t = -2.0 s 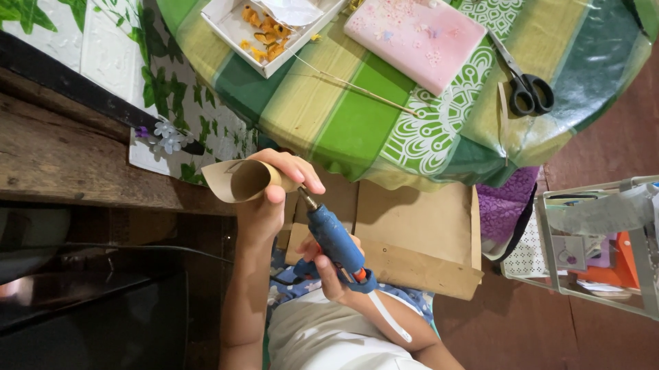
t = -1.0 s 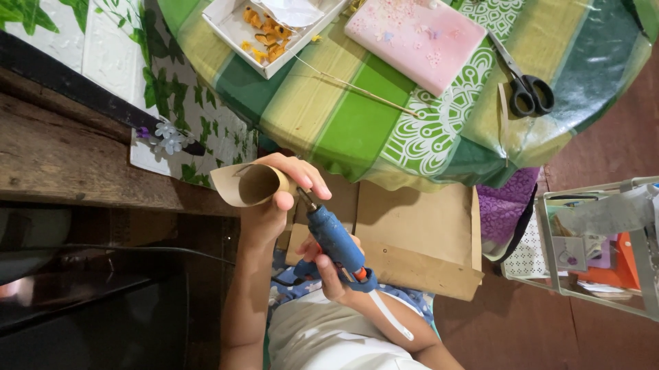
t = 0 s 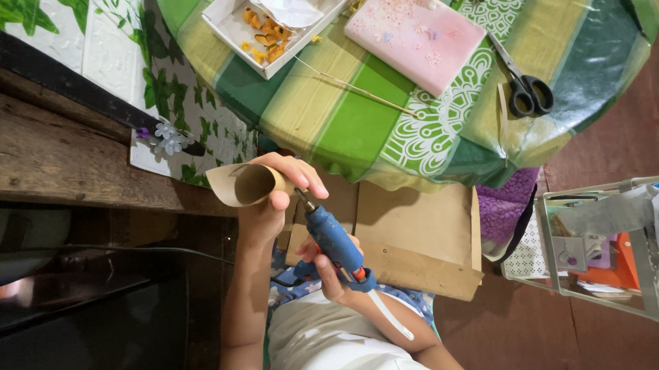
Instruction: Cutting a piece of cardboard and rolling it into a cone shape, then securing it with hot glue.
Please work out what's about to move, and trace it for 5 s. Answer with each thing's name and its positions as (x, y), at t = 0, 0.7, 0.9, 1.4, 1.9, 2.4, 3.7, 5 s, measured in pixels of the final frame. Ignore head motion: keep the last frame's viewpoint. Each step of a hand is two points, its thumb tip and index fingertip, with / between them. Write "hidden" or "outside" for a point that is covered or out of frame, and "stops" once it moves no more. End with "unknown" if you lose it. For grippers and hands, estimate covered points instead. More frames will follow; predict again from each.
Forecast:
brown cardboard cone: (252, 184) (247, 179) (247, 179) (251, 184) (256, 218) (230, 180) (250, 206) (269, 193)
blue hot glue gun: (333, 244) (332, 242) (332, 243) (332, 242) (336, 257) (334, 262) (357, 227) (367, 212)
left hand: (278, 210)/(305, 189) (265, 201)/(297, 182) (267, 200)/(297, 183) (274, 211)/(302, 191) (303, 257)/(309, 223) (151, 177)/(188, 177) (236, 244)/(281, 221) (261, 218)/(301, 199)
right hand: (321, 260)/(307, 260) (319, 259)/(307, 258) (320, 259)/(308, 258) (319, 258)/(307, 257) (323, 271)/(310, 265) (318, 276)/(311, 274) (321, 225)/(322, 216) (327, 208)/(331, 204)

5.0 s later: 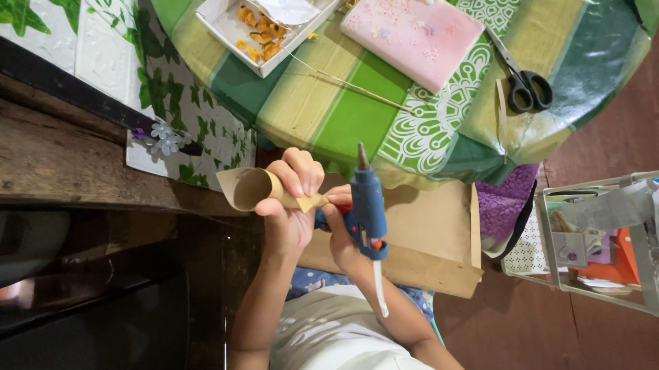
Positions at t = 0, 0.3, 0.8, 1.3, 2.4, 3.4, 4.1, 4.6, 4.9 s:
brown cardboard cone: (266, 190) (268, 188) (265, 183) (264, 180) (259, 188) (256, 181) (274, 173) (264, 175) (259, 180)
blue hot glue gun: (366, 209) (360, 192) (369, 199) (363, 196) (352, 201) (353, 219) (361, 189) (353, 223) (345, 225)
left hand: (256, 216)/(297, 196) (255, 222)/(297, 194) (242, 198)/(284, 182) (236, 184)/(276, 171) (219, 195)/(276, 190) (204, 190)/(270, 190) (223, 187)/(295, 184) (209, 183)/(280, 181) (203, 194)/(274, 181)
right hand: (325, 205)/(329, 201) (328, 197)/(326, 191) (324, 197)/(331, 195) (316, 197)/(326, 190) (314, 205)/(314, 198) (312, 207)/(319, 204) (323, 197)/(324, 191) (318, 197)/(324, 199) (315, 199)/(319, 199)

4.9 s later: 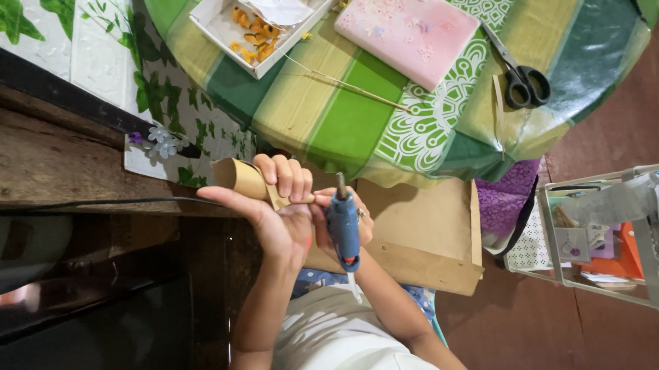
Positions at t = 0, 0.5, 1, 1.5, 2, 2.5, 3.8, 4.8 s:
brown cardboard cone: (256, 182) (254, 181) (258, 183) (265, 183) (259, 169) (268, 174) (286, 210) (288, 207)
blue hot glue gun: (343, 226) (346, 207) (350, 188) (351, 183) (344, 186) (352, 198) (348, 199) (345, 184)
left hand: (200, 197)/(271, 184) (200, 210)/(277, 182) (208, 221)/(289, 197) (321, 174)/(295, 181) (305, 172)/(295, 160) (315, 181)/(306, 172) (296, 216)/(295, 213) (311, 228)/(300, 216)
right hand: (312, 200)/(316, 200) (314, 194)/(316, 191) (316, 195)/(319, 192) (320, 187)/(321, 184) (324, 187)/(315, 186) (322, 198)/(323, 193) (303, 208)/(310, 201) (304, 192)/(308, 189)

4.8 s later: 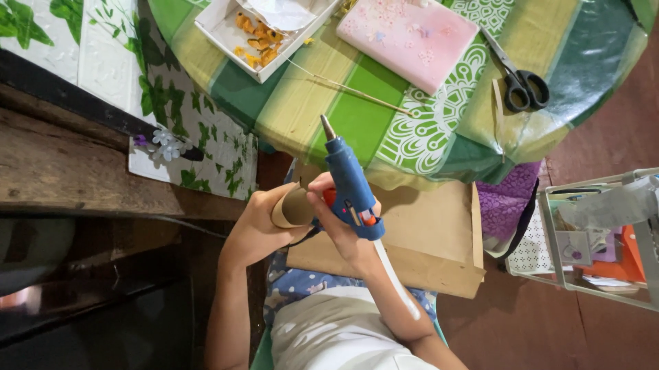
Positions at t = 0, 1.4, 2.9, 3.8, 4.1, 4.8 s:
brown cardboard cone: (292, 208) (251, 174) (313, 199) (317, 130) (316, 120) (365, 216)
blue hot glue gun: (349, 185) (355, 216) (373, 171) (321, 99) (329, 93) (326, 105)
left hand: (315, 228)/(304, 216) (259, 172)/(270, 162) (334, 210)/(337, 184) (310, 153)/(308, 129) (314, 139)/(306, 116) (361, 213)/(376, 196)
right hand: (308, 192)/(312, 190) (316, 217)/(321, 216) (358, 176)/(345, 157) (372, 243)/(374, 199) (394, 234)/(406, 198) (385, 263)/(395, 226)

